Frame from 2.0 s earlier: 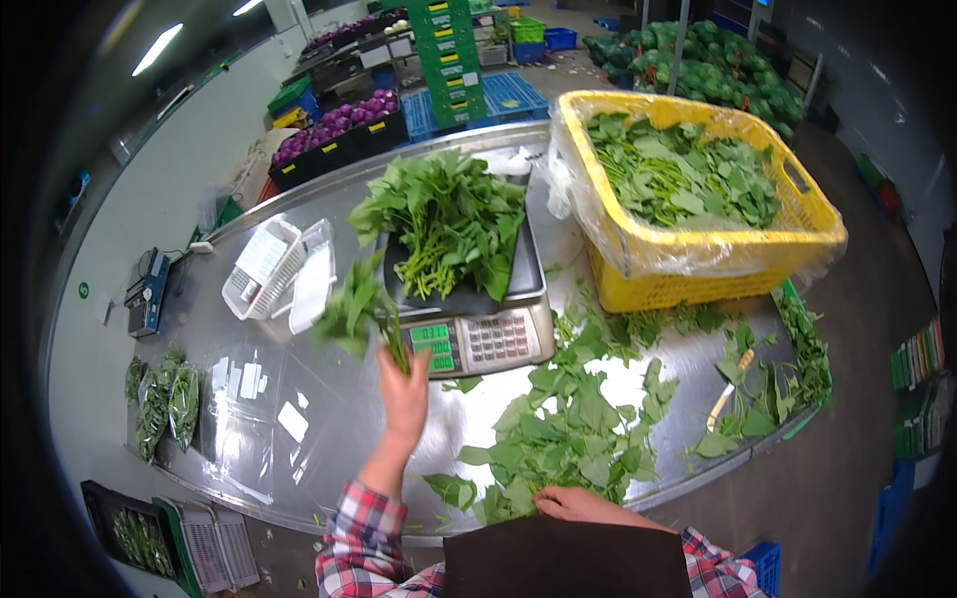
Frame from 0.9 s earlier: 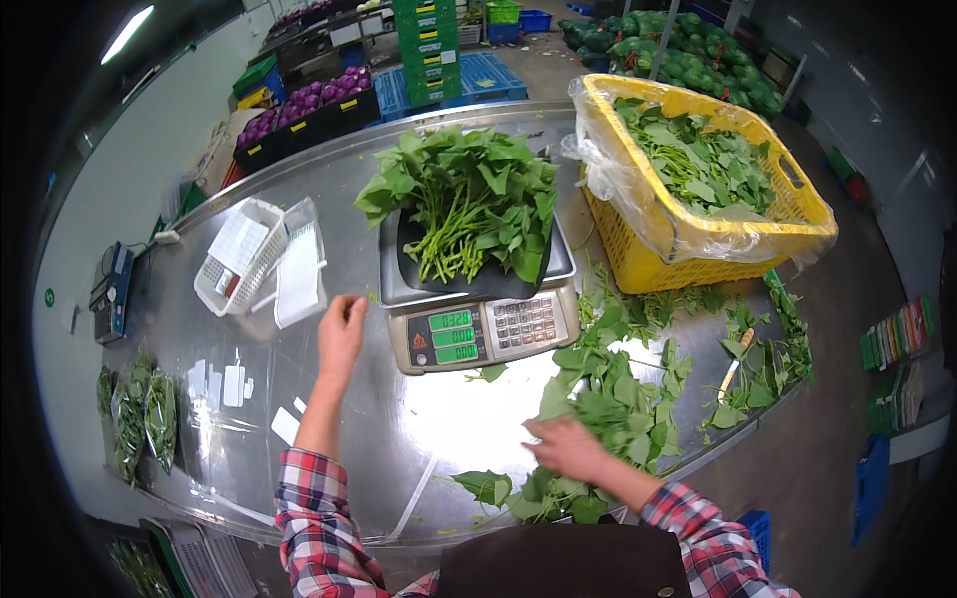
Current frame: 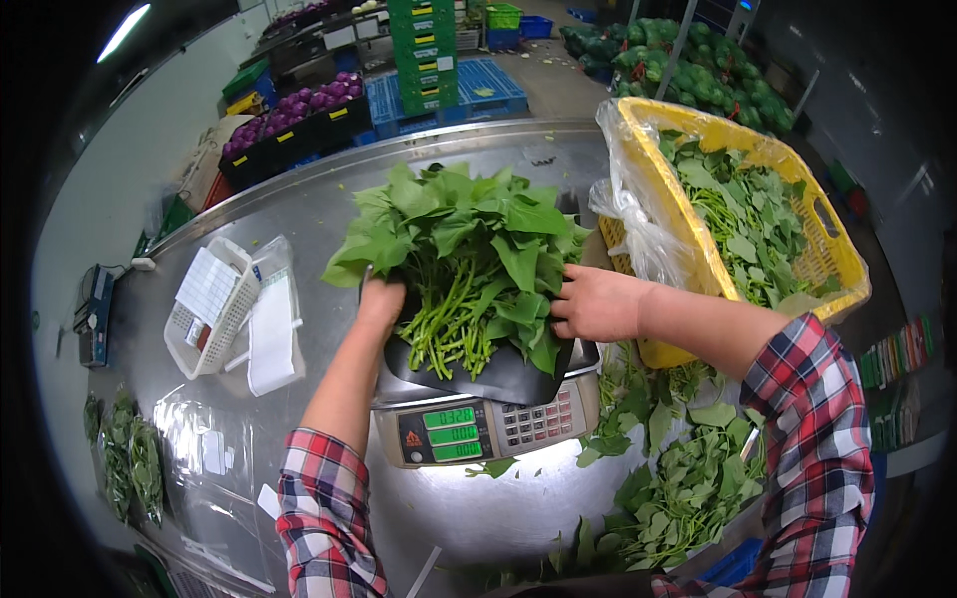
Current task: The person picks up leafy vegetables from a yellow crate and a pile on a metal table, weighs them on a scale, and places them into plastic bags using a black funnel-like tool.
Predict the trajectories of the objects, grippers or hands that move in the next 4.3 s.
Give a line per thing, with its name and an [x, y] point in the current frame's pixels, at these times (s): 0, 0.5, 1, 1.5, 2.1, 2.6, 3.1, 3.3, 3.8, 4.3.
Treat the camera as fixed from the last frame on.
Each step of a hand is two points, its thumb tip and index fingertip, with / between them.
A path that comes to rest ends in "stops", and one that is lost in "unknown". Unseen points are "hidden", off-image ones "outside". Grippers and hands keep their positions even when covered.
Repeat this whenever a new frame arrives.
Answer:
large bunch of leafy greens: [461, 262] [442, 530] [418, 573] [450, 557] [459, 529] [458, 580] [456, 581] [454, 592] [452, 576] outside
flexible black plastic sheet: [478, 329] [448, 564] [439, 588] [449, 576] [449, 576] [449, 576] [459, 574] [455, 576] [462, 568] outside
left hand: [394, 284]/[388, 257] [380, 474]/[395, 453] [386, 549]/[388, 524] [443, 573]/[415, 528] [458, 555]/[435, 528] [459, 576]/[435, 552] outside/[494, 594] [524, 597]/[515, 575] outside outside
right hand: [576, 329]/[568, 329] outside outside [484, 573]/[444, 533] outside [494, 566]/[453, 535] [478, 565]/[444, 530] [487, 596]/[449, 572] [473, 558]/[453, 548] [525, 588]/[500, 584]

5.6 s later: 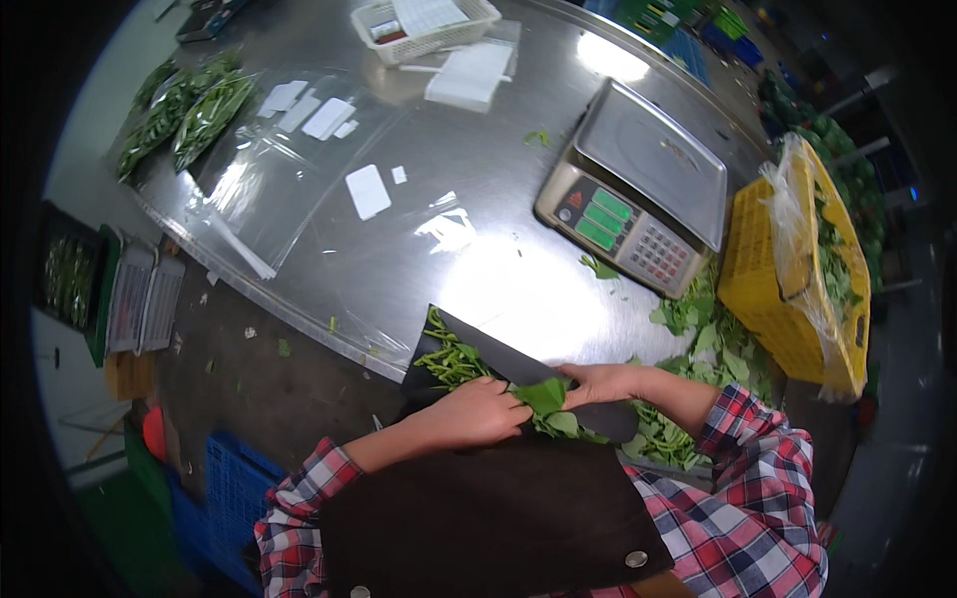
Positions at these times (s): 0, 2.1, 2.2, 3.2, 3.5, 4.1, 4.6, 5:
large bunch of leafy greens: [508, 389] [543, 313] [543, 303] [459, 287] [483, 298] [457, 314] [507, 318] [534, 248]
flexible black plastic sheet: [516, 389] [529, 306] [526, 301] [490, 333] [552, 283] [540, 258] [599, 260] [741, 123]
clear plastic bag with blue label: hidden [472, 153] [481, 152] [475, 283] [510, 306] [474, 293] [526, 301] [633, 200]
left hand: [513, 433]/[520, 413] [485, 314]/[489, 304] [471, 280]/[474, 267] [313, 218]/[323, 148] [390, 157]/[423, 116] [484, 342]/[459, 185] [494, 364]/[508, 205] [528, 262]/[527, 185]
right hand: [554, 403]/[548, 367] [534, 331]/[565, 288] [535, 315]/[564, 284] [618, 236]/[635, 264] [662, 190]/[681, 150] [616, 329]/[624, 311] [665, 348]/[675, 340] unknown

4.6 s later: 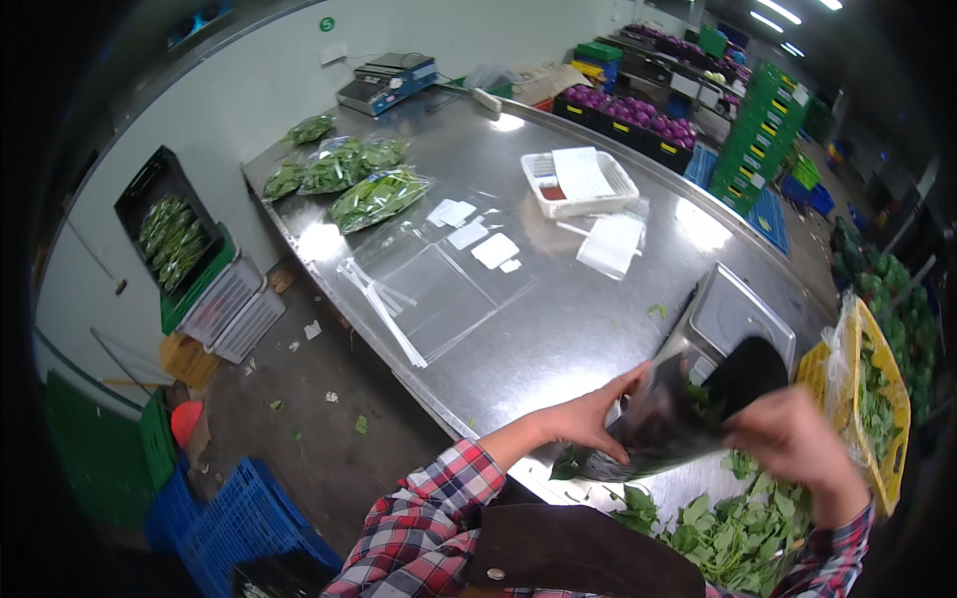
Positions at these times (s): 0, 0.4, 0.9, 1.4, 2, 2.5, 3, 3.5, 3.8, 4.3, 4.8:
large bunch of leafy greens: [636, 437] [651, 394] [613, 388] [609, 416] [622, 445] [670, 403] [563, 423] [562, 438] [563, 449] [558, 447] [552, 444]
flexible black plastic sheet: [695, 404] [796, 299] [811, 293] [768, 338] stops
clear plastic bag with blue label: [650, 426] [720, 363] [611, 378] [610, 391] [621, 434] [670, 392] [556, 444] [553, 464] [550, 480] [546, 474] [542, 476]
thin adhesive backing strip: hidden hidden hidden hidden hidden hidden hidden [525, 549] [499, 554] [523, 557] [571, 585]
left hand: [623, 466]/[645, 362] [648, 403]/[650, 348] [586, 395]/[587, 380] [555, 414]/[562, 399] [555, 402]/[558, 378] [572, 353]/[555, 351] [468, 520]/[470, 510] [475, 511]/[477, 522] [475, 521]/[485, 533] [467, 516]/[473, 527] [465, 518]/[470, 528]
right hand: [740, 441]/[746, 436] [903, 243]/[900, 225] [807, 340]/[810, 318] [720, 332]/[707, 320] [686, 426]/[687, 408] [750, 347]/[750, 346] [607, 543]/[604, 535] [597, 553]/[595, 563] [531, 559]/[540, 555] [469, 556]/[479, 553] outside

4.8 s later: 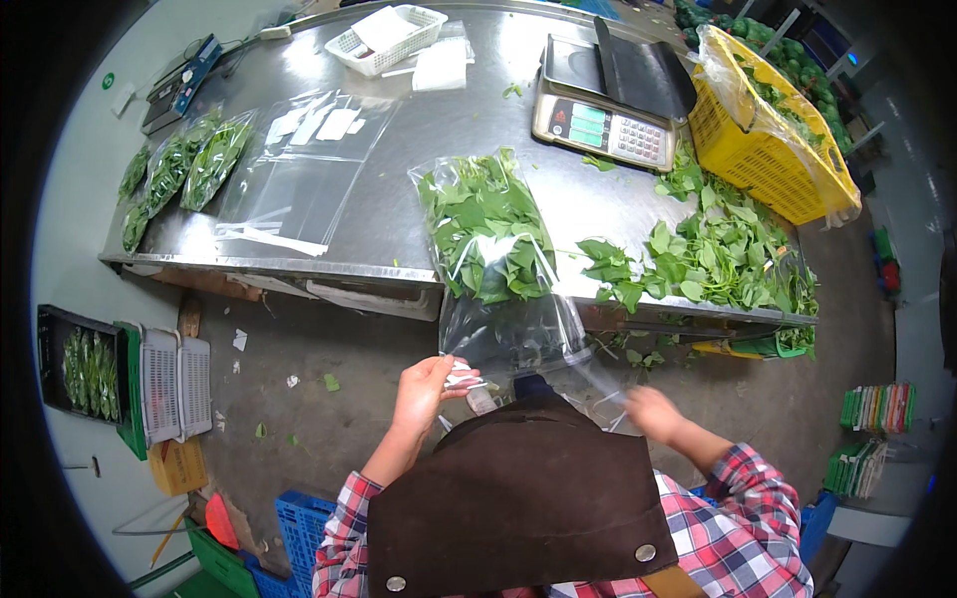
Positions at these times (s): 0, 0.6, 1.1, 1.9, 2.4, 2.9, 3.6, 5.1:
large bunch of leafy greens: [483, 227] [486, 227] [498, 224] [492, 237] [416, 151] [291, 37] hidden hidden
clear plastic bag with blue label: [493, 266] [491, 253] [498, 224] [492, 237] [416, 151] [291, 37] hidden hidden
curved knife with wooden handle: [778, 257] [778, 257] [778, 257] [778, 257] [778, 257] [778, 257] [778, 257] [769, 281]
left hand: [449, 355]/[463, 365] [449, 347]/[472, 325] [429, 271]/[445, 280] [438, 292]/[437, 260] [379, 206]/[377, 200] [245, 148]/[241, 140] [566, 307]/[593, 248] [771, 271]/[774, 251]
right hand: [633, 417]/[629, 411] [564, 335]/[540, 320] [576, 255]/[561, 287] [558, 237]/[553, 263] [555, 211]/[531, 231] [573, 271]/[559, 282] [769, 261]/[767, 255] [760, 288]/[756, 290]

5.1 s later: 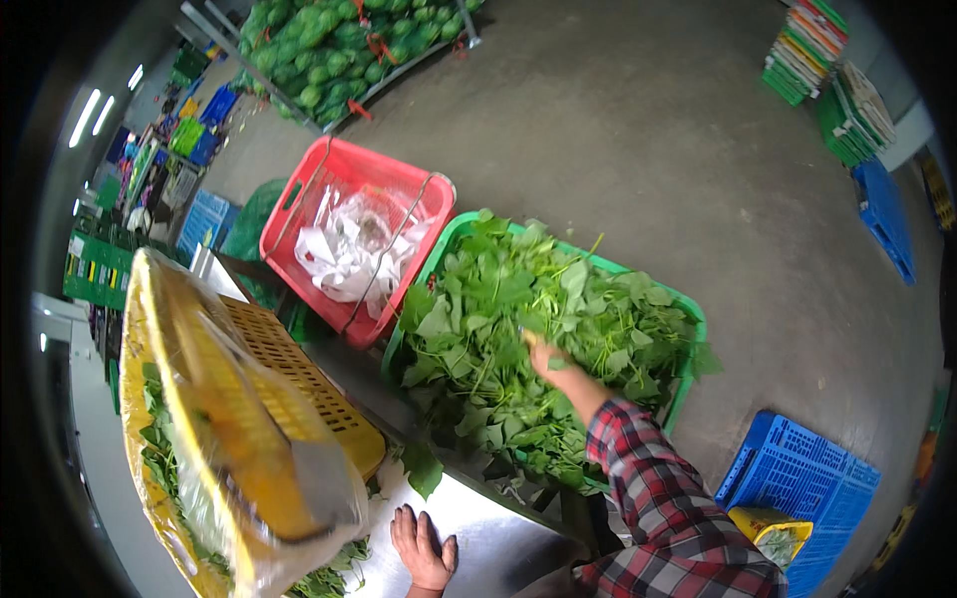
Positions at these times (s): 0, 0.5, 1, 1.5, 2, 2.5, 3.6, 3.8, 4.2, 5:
curved knife with wooden handle: [529, 336] [521, 364] [522, 398] [492, 499] outside stops
yellow plastic-lined crate of greens: [224, 426] [224, 426] [224, 426] [224, 426] [220, 449] [213, 412] [217, 387] [220, 391] [238, 451] [257, 472]
left hand: [456, 538]/[425, 513] [448, 559]/[419, 534] [456, 536]/[431, 517] outside/[409, 590] outside outside/[209, 596] [242, 596]/[256, 588] outside outside outside
right hand: [535, 348]/[537, 348] [525, 382]/[537, 373] [527, 407]/[533, 401] [581, 498]/[586, 472] outside/[263, 596] [227, 472]/[229, 390] [359, 340]/[355, 301] [429, 404]/[424, 353] outside/[448, 544] [171, 532]/[156, 499]

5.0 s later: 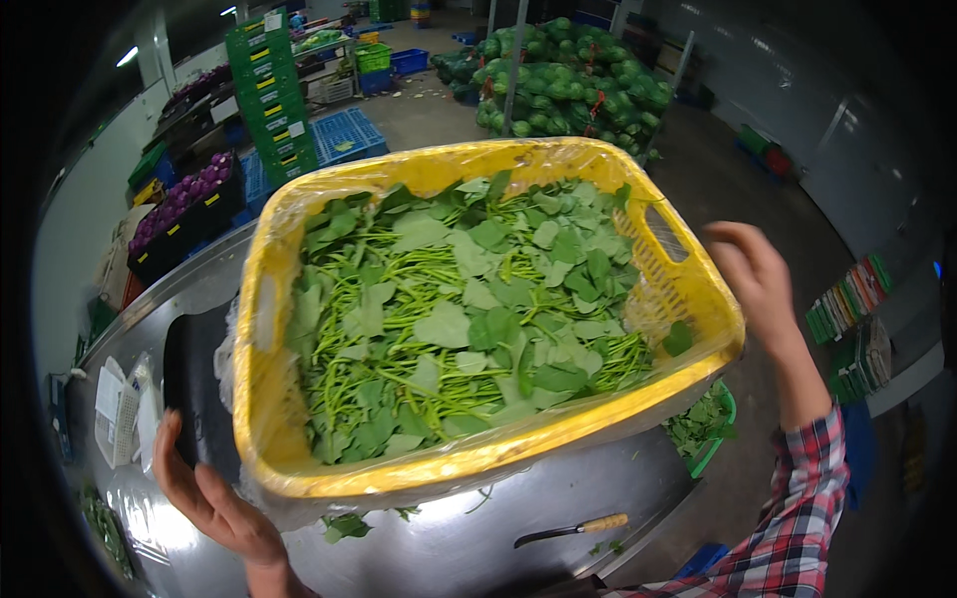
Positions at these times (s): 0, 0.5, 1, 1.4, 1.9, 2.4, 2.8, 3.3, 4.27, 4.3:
bundle of long-stemmed greens: hidden [455, 359] [455, 359] [463, 343] [520, 280] [557, 249] [483, 320] [489, 325] [540, 311] [536, 309]
left hand: [196, 464]/[174, 425] [362, 310]/[353, 296] [359, 268]/[351, 261] [360, 266]/[356, 261] [346, 262]/[339, 259] [450, 320]/[416, 304] [499, 311]/[481, 313] [508, 322]/[498, 323] [537, 329]/[511, 313] [532, 323]/[509, 310]
right hand: [718, 261]/[712, 244] [547, 294]/[534, 282] [462, 368]/[434, 285] [482, 368]/[436, 295] [509, 295]/[493, 270] [559, 237]/[547, 215] [479, 257]/[466, 235] [418, 265]/[416, 223] [564, 282]/[502, 251] [558, 281]/[497, 250]

